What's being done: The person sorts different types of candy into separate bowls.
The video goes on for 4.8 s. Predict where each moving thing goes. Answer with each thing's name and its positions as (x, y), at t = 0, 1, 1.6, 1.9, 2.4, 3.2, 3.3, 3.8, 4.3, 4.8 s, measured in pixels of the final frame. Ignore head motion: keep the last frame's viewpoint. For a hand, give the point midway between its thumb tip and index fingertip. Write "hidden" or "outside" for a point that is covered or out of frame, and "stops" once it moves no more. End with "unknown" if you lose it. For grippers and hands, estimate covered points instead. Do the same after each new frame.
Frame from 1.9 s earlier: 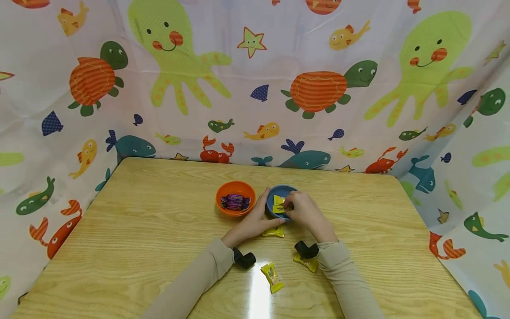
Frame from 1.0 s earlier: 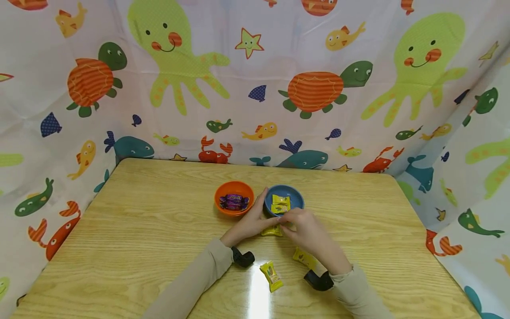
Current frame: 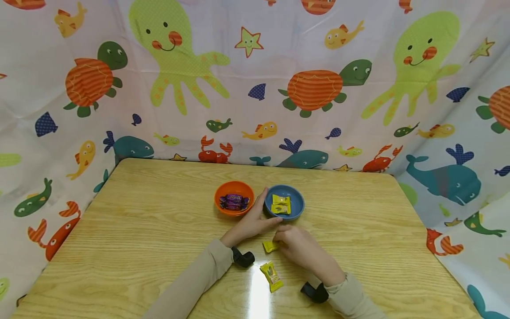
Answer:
yellow wrapped candy: (272, 245) (277, 242) (283, 202) (284, 198) (280, 201) stops
right hand: (279, 243) (281, 241) (286, 204) (286, 198) (284, 205) (284, 204) (284, 203) (296, 213) (303, 245) (305, 257)

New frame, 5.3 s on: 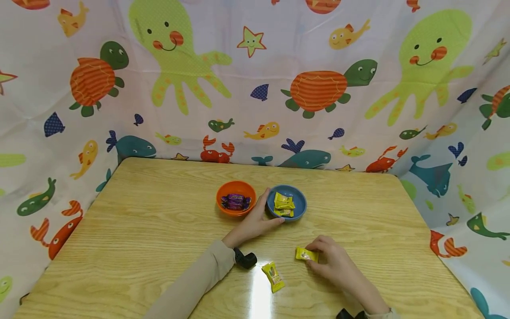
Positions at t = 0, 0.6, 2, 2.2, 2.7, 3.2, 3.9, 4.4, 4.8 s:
yellow wrapped candy: (307, 255) (298, 214) (282, 210) stops
yellow wrapped candy: (273, 276) (273, 276) (273, 276) (273, 276) (273, 276) (273, 276) (272, 275) (271, 274) (277, 249)
right hand: (307, 254) (299, 215) (286, 212) (286, 211) (282, 224) (276, 266) (276, 276) (275, 275) (281, 250)

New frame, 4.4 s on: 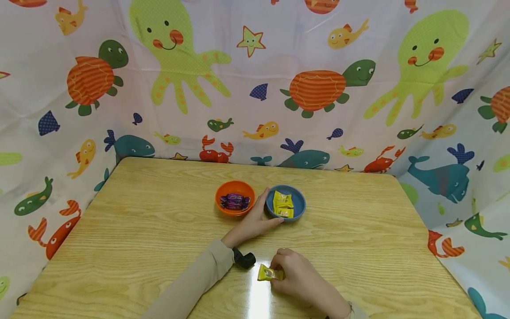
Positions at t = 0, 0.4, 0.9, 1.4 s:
yellow wrapped candy: (270, 274) (276, 248) (284, 204) hidden
right hand: (275, 274) (281, 250) (286, 206) unknown

